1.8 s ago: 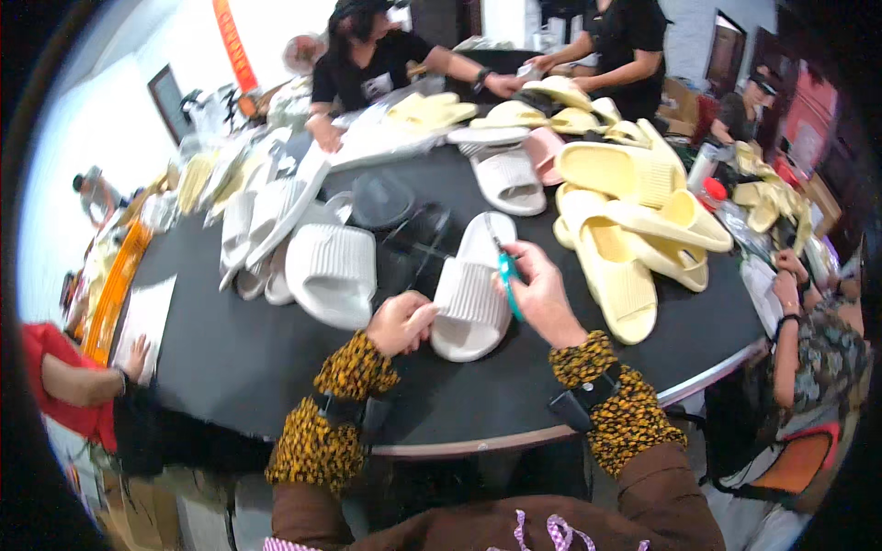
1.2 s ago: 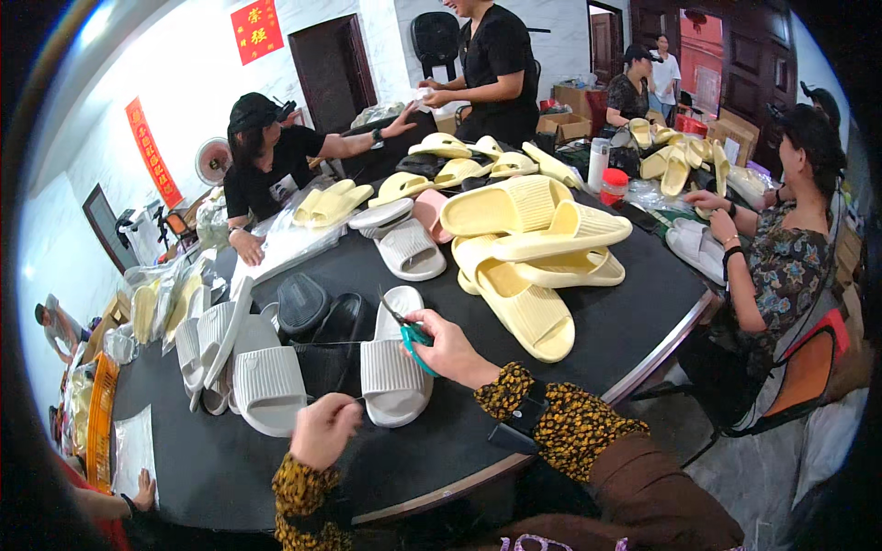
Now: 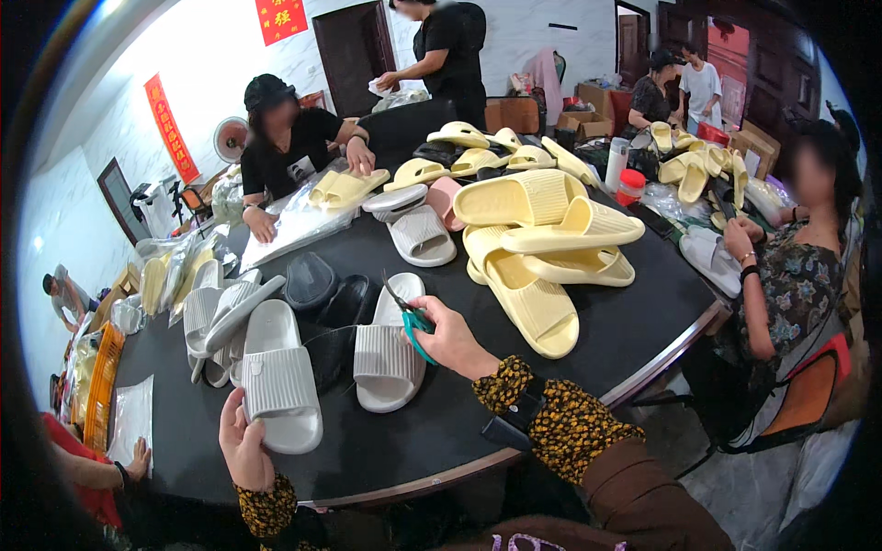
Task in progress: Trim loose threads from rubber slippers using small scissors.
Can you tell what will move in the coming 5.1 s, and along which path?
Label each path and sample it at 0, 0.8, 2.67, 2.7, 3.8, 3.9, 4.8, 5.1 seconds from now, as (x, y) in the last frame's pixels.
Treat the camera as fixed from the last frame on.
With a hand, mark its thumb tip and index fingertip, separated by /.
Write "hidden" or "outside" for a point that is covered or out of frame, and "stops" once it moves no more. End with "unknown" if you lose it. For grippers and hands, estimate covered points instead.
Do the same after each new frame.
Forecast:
light grey ribbed slipper: (280, 377) (333, 353) (382, 293) stops
left hand: (258, 424)/(241, 387) (310, 406)/(290, 366) (335, 314)/(319, 291) (330, 310)/(314, 286) (205, 381)/(217, 319) (210, 373)/(223, 348) (249, 403)/(246, 385) (256, 401)/(253, 379)

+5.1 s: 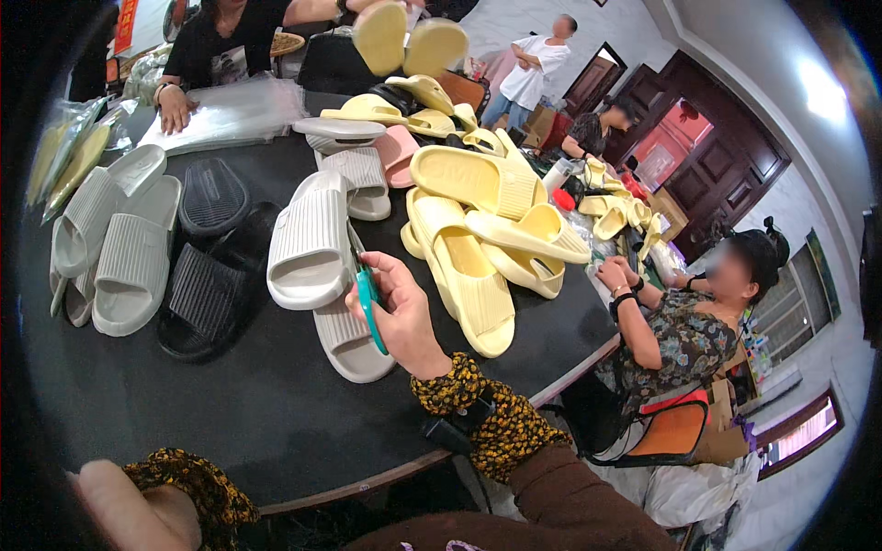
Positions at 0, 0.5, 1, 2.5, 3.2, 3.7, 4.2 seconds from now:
teal-handled scissors: (365, 285) (367, 292) (365, 288) (356, 290) (366, 282) (383, 286) (380, 281)
left hand: (196, 478)/(168, 413) (195, 469)/(173, 391) (203, 479)/(190, 371) unknown

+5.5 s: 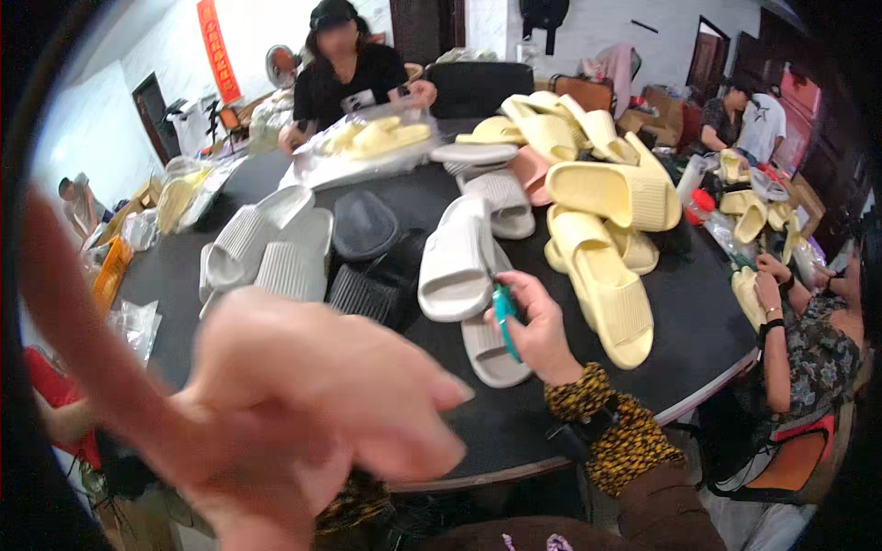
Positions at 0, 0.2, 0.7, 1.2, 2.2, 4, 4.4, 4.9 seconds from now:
teal-handled scissors: (500, 302) (505, 301) (493, 299) (491, 292) (487, 317) (463, 327) (467, 324) (480, 331)
light grey ribbed slipper: (456, 259) (456, 259) (456, 259) (456, 259) (474, 241) stops
light grey ribbed slipper: (292, 262) (292, 262) (292, 262) (292, 262) (303, 262) (327, 291) (340, 287) (386, 315)
light grey ribbed slipper: hidden hidden hidden hidden hidden (277, 255) (290, 328) (361, 390)
thin pale string: hidden hidden hidden hidden hidden (290, 347) (303, 349) (327, 351)
right hand: (489, 314)/(497, 281) (489, 311)/(499, 279) (486, 310)/(492, 279) (485, 302)/(493, 272) (477, 319)/(469, 301) (461, 348)/(449, 322) (468, 343)/(453, 316) (488, 351)/(457, 321)

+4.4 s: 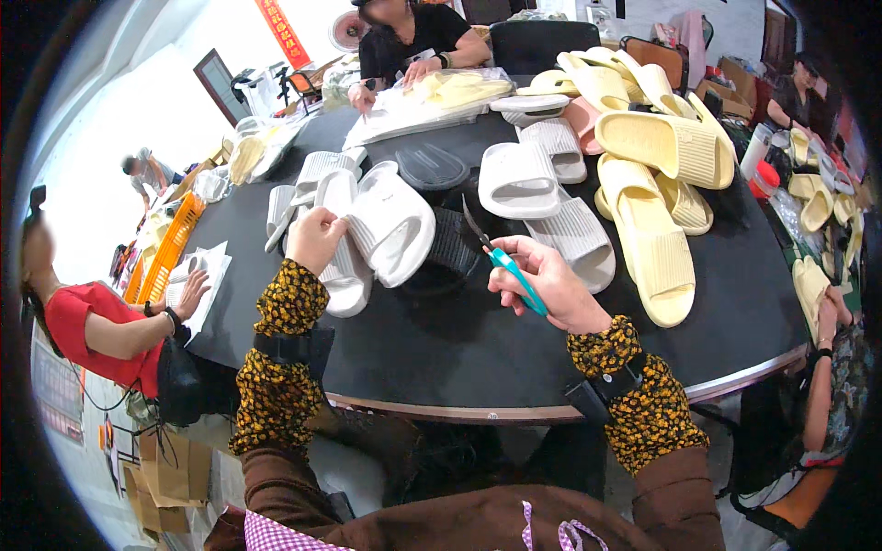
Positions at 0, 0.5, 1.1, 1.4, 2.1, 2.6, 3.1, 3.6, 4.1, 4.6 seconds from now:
teal-handled scissors: (499, 258) (501, 258) (503, 283) (470, 314) (468, 319) (466, 315) (478, 293) (487, 268) stops
light grey ribbed slipper: (390, 223) (425, 246) (434, 255) (438, 251) (435, 254) (437, 254) (440, 242) (441, 255) (441, 255) (438, 263)
light grey ribbed slipper: (340, 258) (396, 314) (412, 323) (414, 325) (410, 326) (415, 326) (418, 325) (423, 330) stops
thin pale string: (353, 279) (372, 280) (402, 282) (406, 286) (408, 290) (411, 288) (403, 292) (419, 294) (436, 296) (394, 284)
left hand: (345, 221)/(334, 227) (378, 272)/(375, 273) (396, 285)/(399, 285) (402, 294)/(403, 291) (402, 296)/(402, 291) (406, 297)/(406, 292) (381, 291)/(385, 286) (418, 306)/(431, 282) (414, 299)/(418, 293) (355, 262)/(366, 256)
right hand: (495, 274)/(489, 250) (505, 276)/(483, 248) (520, 299)/(478, 277) (473, 335)/(458, 316) (470, 334)/(462, 329) (466, 328)/(461, 325) (475, 307)/(468, 301) (488, 279)/(476, 272) stops

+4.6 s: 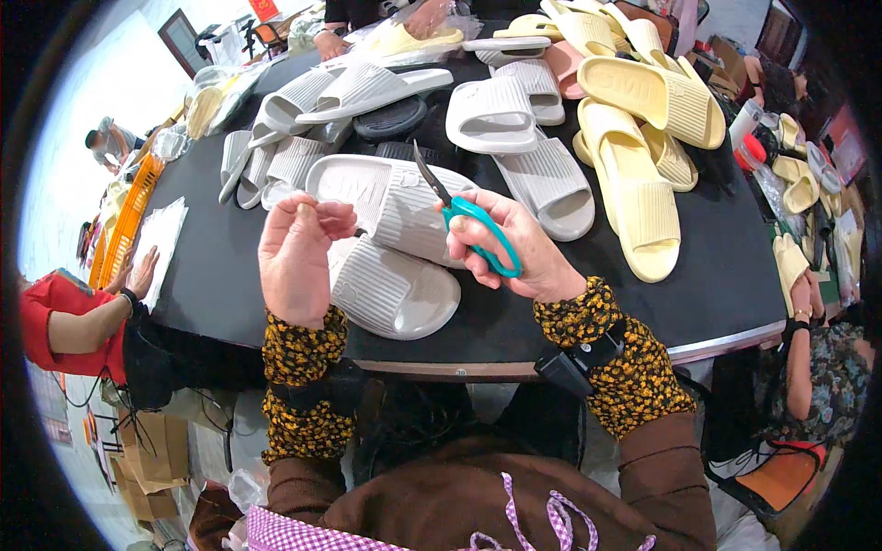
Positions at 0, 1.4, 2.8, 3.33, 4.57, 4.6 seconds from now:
teal-handled scissors: (455, 208) (462, 208) (413, 290) (414, 281) (417, 271) (418, 268)
light grey ribbed slipper: (397, 204) (392, 211) (382, 223) stops
light grey ribbed slipper: (375, 285) (361, 286) (358, 306) stops
thin pale string: (347, 230) (305, 219) (342, 260) (330, 261) (278, 250) (267, 250)
left hand: (303, 206)/(315, 200) (274, 215)/(284, 223) (344, 288)/(355, 287) (313, 285)/(325, 284) (294, 277)/(308, 276) (282, 275)/(297, 275)
right hand: (455, 222)/(443, 215) (460, 221)/(448, 213) (419, 312)/(401, 302) (419, 300)/(405, 294) (423, 289)/(408, 283) (424, 287)/(409, 281)

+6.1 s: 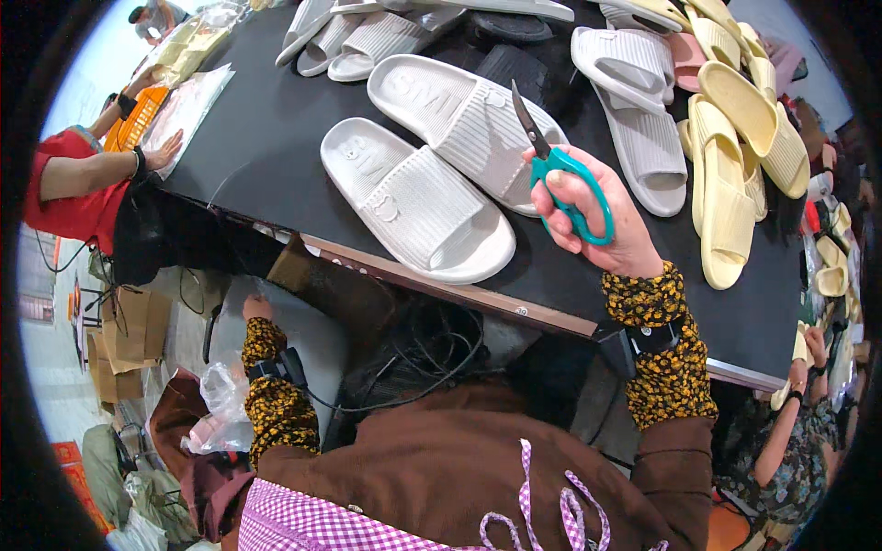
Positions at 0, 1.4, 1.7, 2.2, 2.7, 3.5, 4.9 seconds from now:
teal-handled scissors: (550, 161) (552, 156) (573, 141) (524, 183) (520, 187) (534, 165) (618, 136)
light grey ribbed slipper: (469, 125) (463, 129) (429, 85) (325, 79) (357, 79) (394, 88) (471, 121)
light grey ribbed slipper: (418, 202) (423, 209) (433, 184) (411, 136) (434, 151) (430, 188) (445, 237)
left hand: (263, 292)/(258, 295) (436, 165)/(447, 144) (414, 150)/(421, 119) (378, 136)/(351, 90) (411, 159)/(388, 102) (421, 170)/(406, 122) (441, 218)/(453, 163)
right hand: (553, 173)/(533, 161) (549, 174)/(534, 154) (570, 161)/(553, 135) (519, 216)/(522, 168) (517, 215)/(523, 170) (531, 192)/(540, 149) (597, 142)/(620, 113)

